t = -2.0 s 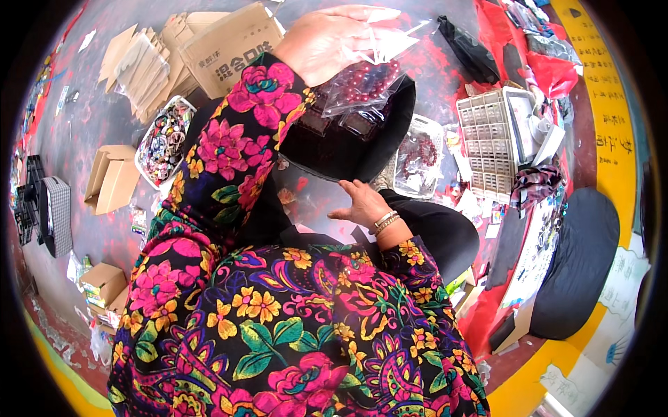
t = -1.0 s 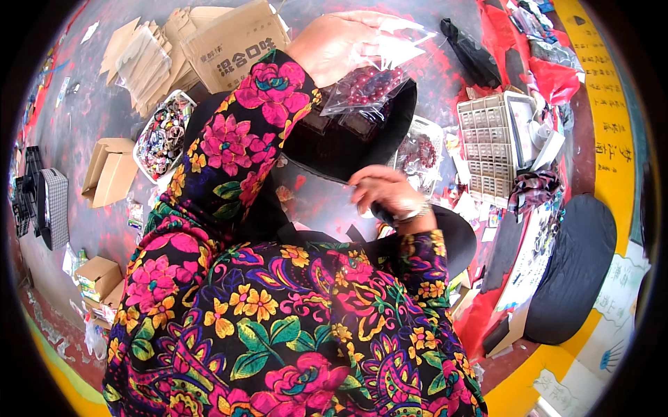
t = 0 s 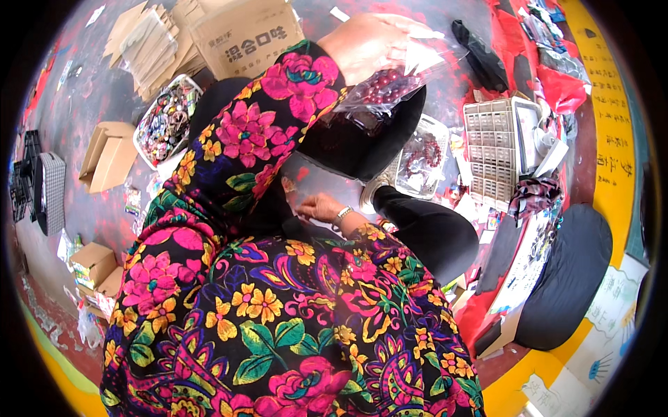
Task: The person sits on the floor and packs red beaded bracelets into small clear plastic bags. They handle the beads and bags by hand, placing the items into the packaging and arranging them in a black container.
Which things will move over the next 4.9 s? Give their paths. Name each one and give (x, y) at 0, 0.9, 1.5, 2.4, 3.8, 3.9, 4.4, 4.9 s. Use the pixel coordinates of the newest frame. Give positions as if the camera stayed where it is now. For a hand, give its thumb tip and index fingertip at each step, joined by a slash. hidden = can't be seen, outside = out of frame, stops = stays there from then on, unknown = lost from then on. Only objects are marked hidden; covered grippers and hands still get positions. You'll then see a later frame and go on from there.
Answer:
clear plastic bag with red bead bracelet: (387, 80) (397, 81) (401, 84) (406, 88) (402, 87) (403, 87) (397, 76) (400, 66)
left hand: (421, 36)/(437, 35) (415, 50)/(438, 46) (427, 57)/(440, 54) (429, 64)/(443, 57) (421, 70)/(439, 68) (420, 68)/(438, 67) (417, 57)/(429, 53) (403, 25)/(419, 24)
right hand: (300, 209)/(303, 210) (348, 130)/(339, 134) (307, 203)/(310, 206) (351, 137)/(339, 141) (299, 195)/(304, 200) (305, 196)/(310, 196) (327, 182)/(320, 169) (465, 94)/(472, 80)

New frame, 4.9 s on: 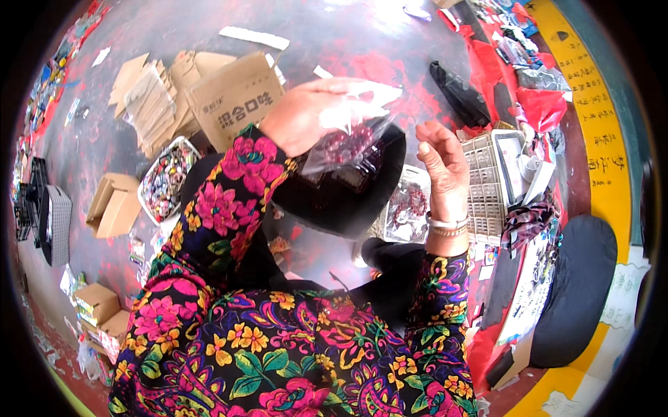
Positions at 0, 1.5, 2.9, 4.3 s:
clear plastic bag with red bead bracelet: (350, 136) (375, 174) (372, 155) (370, 173)
left hand: (347, 97)/(366, 90) (363, 122)/(382, 125) (371, 136)/(382, 125) (380, 154)/(377, 149)
right hand: (414, 150)/(423, 133) (426, 158)/(423, 147) (421, 155)/(427, 134) (390, 170)/(394, 165)

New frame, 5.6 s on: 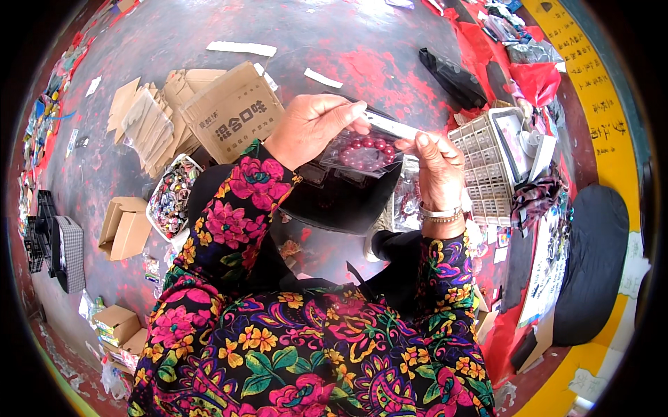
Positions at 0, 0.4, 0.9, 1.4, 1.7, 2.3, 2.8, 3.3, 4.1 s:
clear plastic bag with red bead bracelet: (367, 149) (374, 160) (376, 154) (374, 171) (373, 166) (401, 159) (394, 147) (354, 83) (401, 112)
left hand: (356, 107)/(365, 122) (355, 102)/(372, 125) (357, 108)/(371, 102) (374, 157)/(374, 145) (362, 149)/(364, 143) (347, 107)/(356, 107) (378, 145)/(392, 142) (342, 97)/(346, 88) (332, 102)/(318, 94)
right hand: (422, 137)/(412, 135) (432, 135)/(420, 135) (433, 135)/(423, 135) (386, 155)/(386, 153) (394, 154)/(394, 153) (458, 140)/(443, 138) (454, 127)/(442, 121) (395, 134)/(384, 132) (419, 136)/(424, 131)

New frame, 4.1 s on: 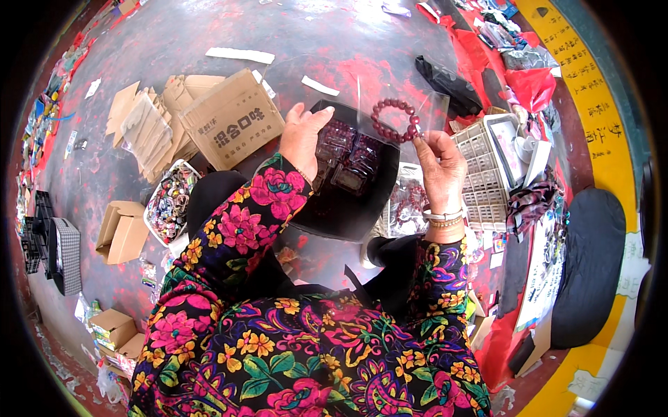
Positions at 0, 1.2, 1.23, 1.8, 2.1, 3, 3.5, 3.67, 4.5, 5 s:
clear plastic bag with red bead bracelet: (397, 120) (374, 171) (374, 171) (391, 182) (368, 153) (371, 132) (391, 142) (395, 143) (379, 140) (379, 134)
left hand: (329, 110)/(316, 102) (378, 160)/(392, 157) (378, 158)/(392, 154) (381, 167)/(401, 171) (344, 133)/(367, 133) (339, 118)/(362, 114) (359, 137)/(381, 134) (366, 144)/(384, 138) (367, 150)/(374, 137) (367, 147)/(374, 139)
right hand: (414, 143)/(419, 138) (412, 154)/(412, 147) (411, 154)/(412, 147) (413, 145)/(411, 146) (421, 139)/(404, 140) (406, 140)/(402, 132) (437, 133)/(418, 123) (440, 133)/(419, 127) (423, 140)/(413, 139) (417, 139)/(408, 137)

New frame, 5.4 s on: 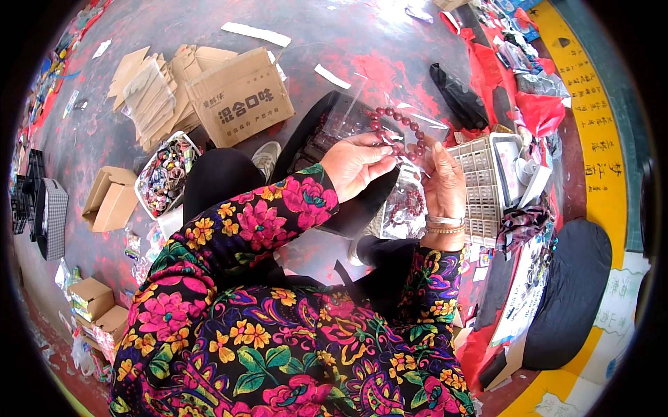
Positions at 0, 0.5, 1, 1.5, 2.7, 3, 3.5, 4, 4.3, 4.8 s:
clear plastic bag with red bead bracelet: (395, 132) (395, 139) (399, 141) (399, 139) (411, 154) (409, 160) (408, 151) (413, 147) (416, 137) (414, 143)
left hand: (384, 147)/(392, 140) (384, 154)/(392, 147) (385, 153)/(393, 149) (380, 143)/(386, 141) (379, 129)/(388, 138) (382, 139)/(389, 146) (379, 140)/(387, 139) (380, 146)/(385, 148) (383, 147)/(390, 146) (386, 150)/(393, 152)
right hand: (439, 144)/(423, 139) (434, 144)/(418, 136) (439, 144)/(419, 134) (433, 143)/(416, 132) (451, 158)/(445, 148) (448, 158)/(439, 150) (454, 156)/(446, 151) (474, 152)/(455, 140) (461, 146)/(448, 128) (456, 145)/(442, 130)

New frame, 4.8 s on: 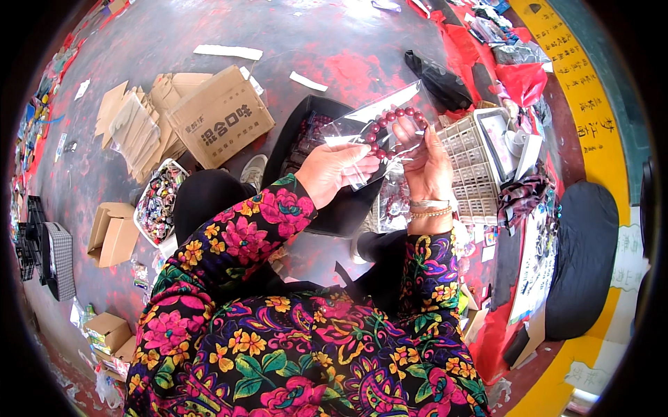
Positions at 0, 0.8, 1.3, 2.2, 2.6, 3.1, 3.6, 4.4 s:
clear plastic bag with red bead bracelet: (388, 134) (385, 132) (375, 118) (380, 112) (385, 126) (405, 150) (376, 165) (368, 156)
left hand: (360, 146)/(369, 147) (361, 148)/(368, 147) (359, 144)/(363, 139) (358, 140)/(363, 135) (364, 148)/(371, 145) (347, 127)/(358, 130) (362, 144)/(379, 147) (355, 130)/(374, 136)
right hand: (432, 129)/(415, 117) (428, 130)/(412, 119) (392, 141)/(388, 138) (416, 142)/(417, 127) (427, 131)/(417, 121) (441, 133)/(421, 126) (406, 134)/(390, 140) (390, 144)/(385, 149)

